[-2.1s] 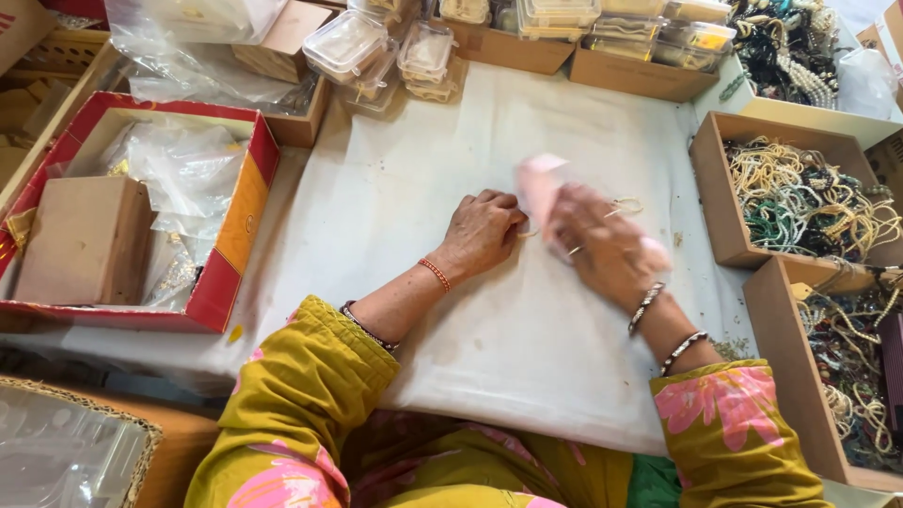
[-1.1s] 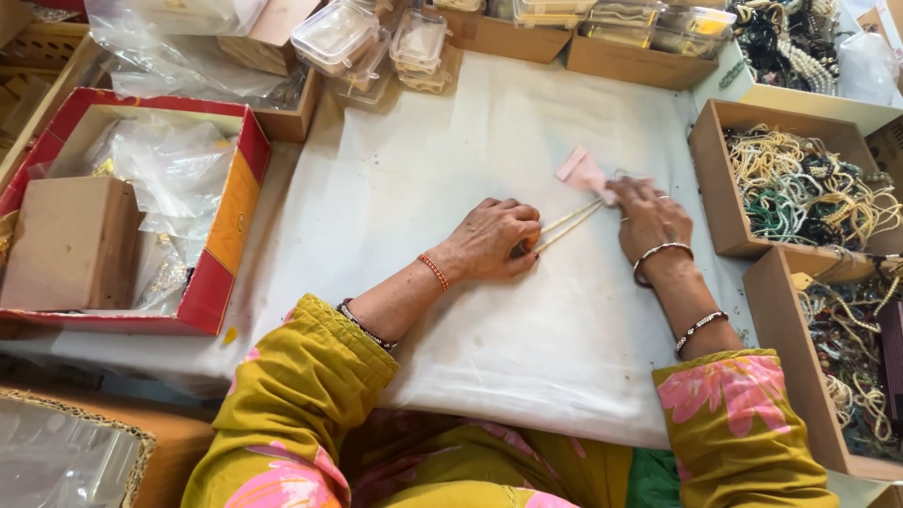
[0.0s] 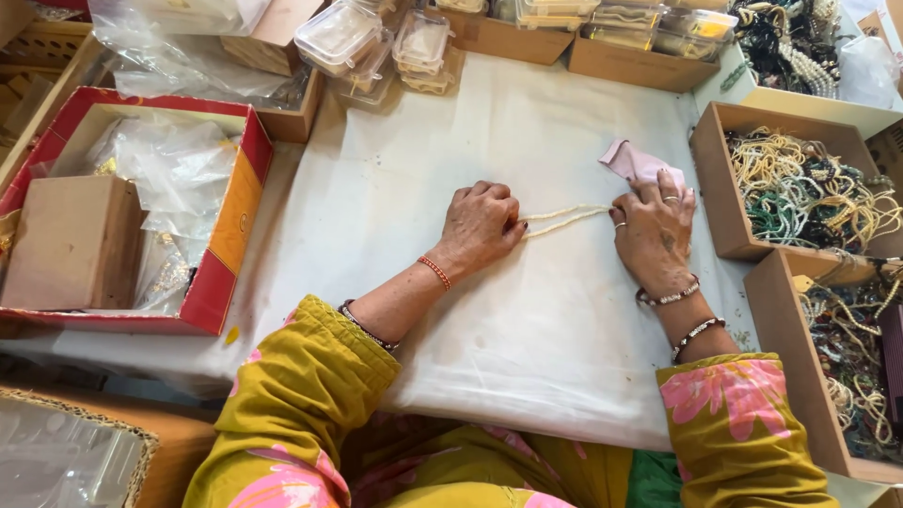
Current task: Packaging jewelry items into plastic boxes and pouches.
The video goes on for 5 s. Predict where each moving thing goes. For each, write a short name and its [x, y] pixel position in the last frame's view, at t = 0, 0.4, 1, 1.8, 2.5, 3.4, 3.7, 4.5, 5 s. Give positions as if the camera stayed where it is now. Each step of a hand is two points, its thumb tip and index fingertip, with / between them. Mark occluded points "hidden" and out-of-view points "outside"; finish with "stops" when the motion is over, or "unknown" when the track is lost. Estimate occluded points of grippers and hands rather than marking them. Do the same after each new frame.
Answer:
pink polishing cloth: [643, 168] [668, 183] [668, 183] [668, 183] [668, 183] [552, 209] [637, 184] [604, 172] [621, 178]
cream pearl necklace: [566, 216] [553, 223] [557, 218] [561, 234] [551, 206] [573, 198] [579, 216] stops
left hand: [521, 227]/[510, 225] [550, 242]/[546, 219] [554, 243]/[549, 222] [546, 232]/[559, 221] [476, 168]/[472, 159] [520, 233]/[523, 226] [514, 229]/[523, 219] [525, 235]/[513, 222] [516, 236]/[509, 232]
right hand: [613, 215]/[616, 206] [557, 235]/[558, 226] [558, 241]/[558, 229] [544, 257]/[549, 225] [609, 202]/[617, 186] [573, 243]/[555, 223] [654, 214]/[641, 194] [624, 210]/[614, 191] [637, 216]/[623, 204]

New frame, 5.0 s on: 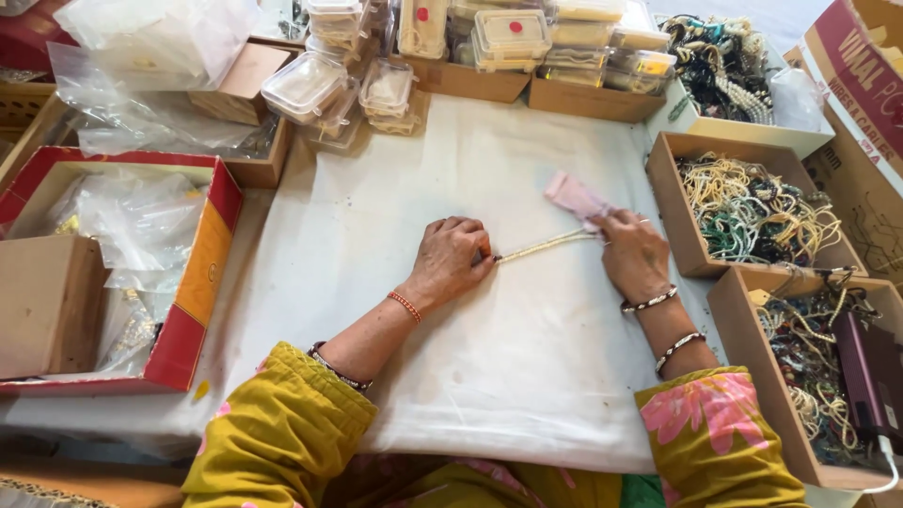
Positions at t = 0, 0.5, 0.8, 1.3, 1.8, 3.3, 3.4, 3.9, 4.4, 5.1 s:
pink polishing cloth: [580, 200] [526, 217] [583, 198] [534, 277] [507, 246] [605, 225] [574, 221] [587, 231] [535, 243] [541, 237]
cream pearl necklace: [547, 244] [529, 252] [552, 245] [536, 243] [536, 243] [548, 241] [543, 246] [538, 242] [523, 252] [530, 250]
left hand: [489, 260]/[483, 257] [494, 264]/[488, 259] [489, 255]/[481, 252] [543, 301]/[551, 250] [508, 254]/[523, 264] [490, 263]/[480, 255] [495, 262]/[486, 260] [482, 257]/[478, 245] [478, 253]/[477, 246] [495, 261]/[487, 257]
right hand: [602, 233]/[588, 222] [557, 248]/[544, 236] [609, 225]/[601, 214] [538, 273]/[536, 254] [515, 281]/[503, 256] [610, 228]/[597, 218] [586, 235]/[565, 219] [584, 232]/[580, 225] [555, 262]/[532, 251] [564, 255]/[532, 240]

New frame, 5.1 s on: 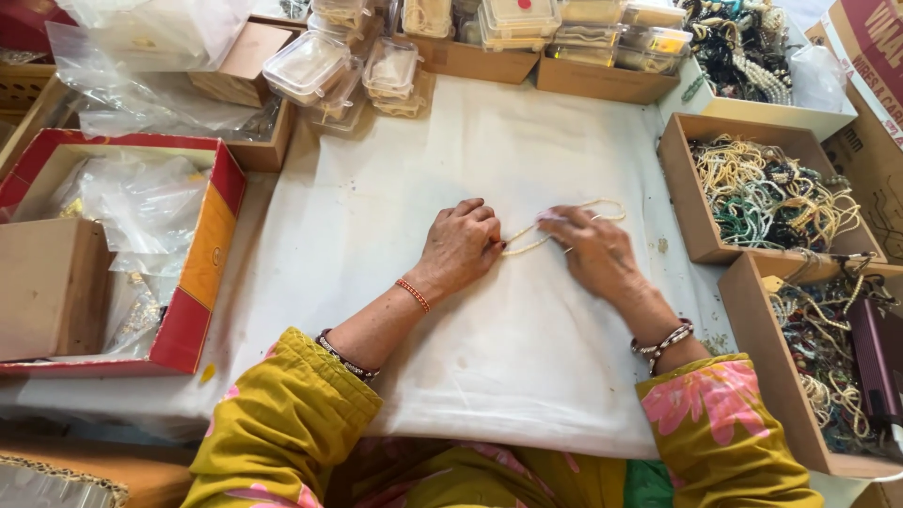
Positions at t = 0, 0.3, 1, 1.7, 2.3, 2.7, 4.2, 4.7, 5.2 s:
pink polishing cloth: [547, 220] [582, 201] [587, 207] [560, 221] [558, 223] [557, 219] [537, 240] [552, 194] [551, 186]
cream pearl necklace: [536, 234] [552, 229] [550, 229] [542, 234] [542, 237] [539, 236] [533, 206] stops
left hand: [500, 247]/[492, 242] [507, 258]/[497, 237] [502, 253]/[498, 235] [501, 252]/[500, 242] [500, 259]/[502, 244] [502, 258]/[503, 240] [334, 238]/[349, 182] [437, 290]/[457, 249] [501, 213]/[498, 195]
right hand: [571, 240]/[538, 225] [584, 215]/[574, 199] [589, 211]/[582, 195] [569, 238]/[556, 218] [568, 240]/[554, 222] [568, 239]/[552, 219] [569, 264]/[536, 237] [559, 208]/[543, 186] [562, 199]/[547, 171]

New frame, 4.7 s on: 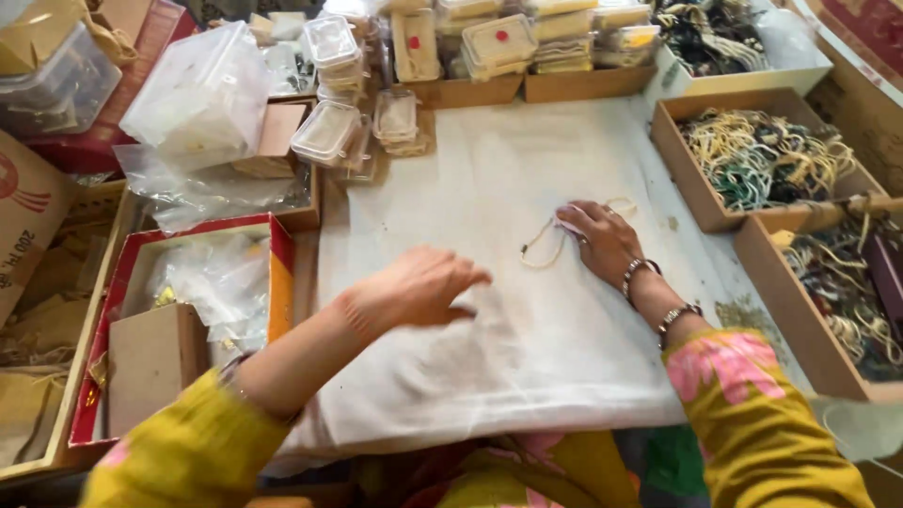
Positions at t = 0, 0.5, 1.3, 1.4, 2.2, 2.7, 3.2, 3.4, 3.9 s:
pink polishing cloth: [566, 220] [563, 212] [500, 234] [513, 232] [553, 223] [507, 237] [573, 213] [510, 247] [575, 211]
cream pearl necklace: [553, 237] [555, 233] [565, 225] [573, 225] [526, 233] [559, 225] [551, 242] [573, 236] [541, 241]
left hand: [472, 320]/[486, 281] [520, 242]/[516, 225] [506, 251]/[498, 240] [505, 251]/[493, 246] [495, 247]/[488, 245] [506, 252]/[497, 239] stops
right hand: [574, 232]/[557, 214] [575, 223]/[558, 199] [516, 262]/[499, 225] [533, 249]/[513, 223] [569, 235]/[549, 219] [517, 253]/[504, 229] [573, 214]/[567, 204] [520, 256]/[508, 240] [572, 213]/[569, 200]

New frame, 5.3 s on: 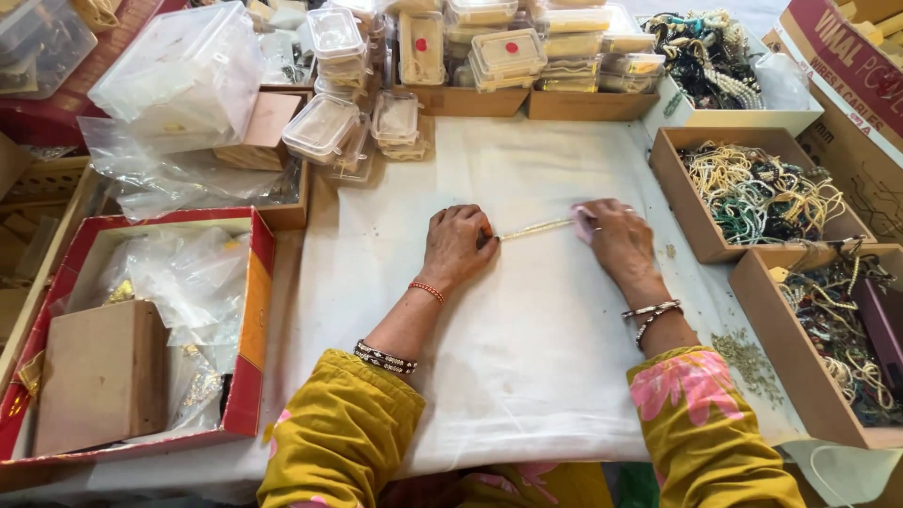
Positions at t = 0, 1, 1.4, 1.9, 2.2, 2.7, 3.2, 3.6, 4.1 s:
pink polishing cloth: [581, 222] [504, 234] [592, 216] [539, 230] [591, 210] [573, 218] [508, 239] [591, 212] [566, 222]
cream pearl necklace: [545, 227] [571, 222] [548, 225] [520, 231] [550, 225] [543, 226] [574, 219] [547, 225] [537, 228]
right hand: [574, 221]/[575, 208] [519, 240]/[511, 224] [598, 218]/[591, 208] [540, 233]/[536, 218] [585, 209]/[592, 197] [586, 222]/[568, 210] [521, 247]/[504, 230] [608, 215]/[593, 201] [580, 224]/[565, 215]

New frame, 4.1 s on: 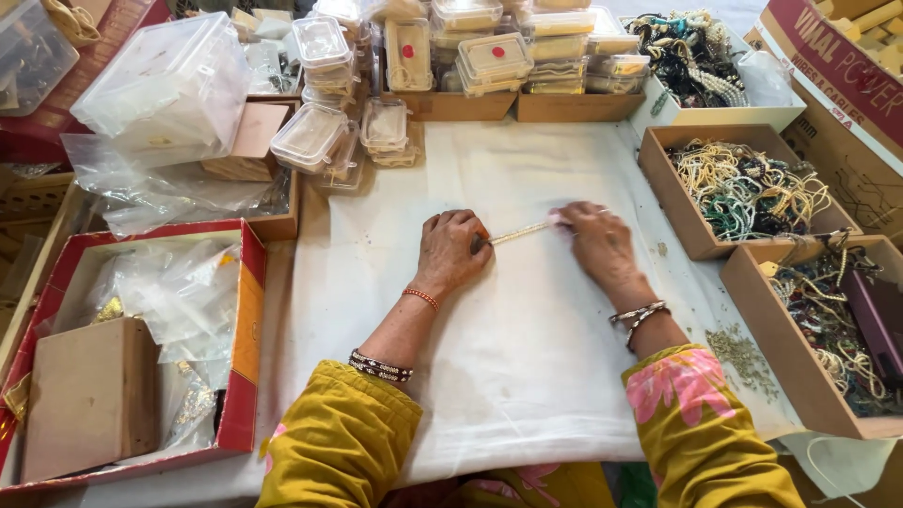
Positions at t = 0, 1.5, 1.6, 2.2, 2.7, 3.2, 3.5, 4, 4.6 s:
pink polishing cloth: [559, 222] [589, 214] [579, 209] [592, 213] [562, 220] [499, 240] [587, 213] [523, 233] [501, 243]
cream pearl necklace: [531, 229] [542, 228] [540, 228] [541, 227] [533, 229] [567, 220] [540, 225] [569, 217] [566, 221]
right hand: [572, 223]/[557, 215] [600, 215]/[584, 204] [595, 212]/[583, 199] [598, 212]/[588, 204] [568, 220]/[562, 214] [513, 248]/[497, 233] [583, 219]/[581, 211] [537, 235]/[521, 223] [516, 248]/[500, 234]

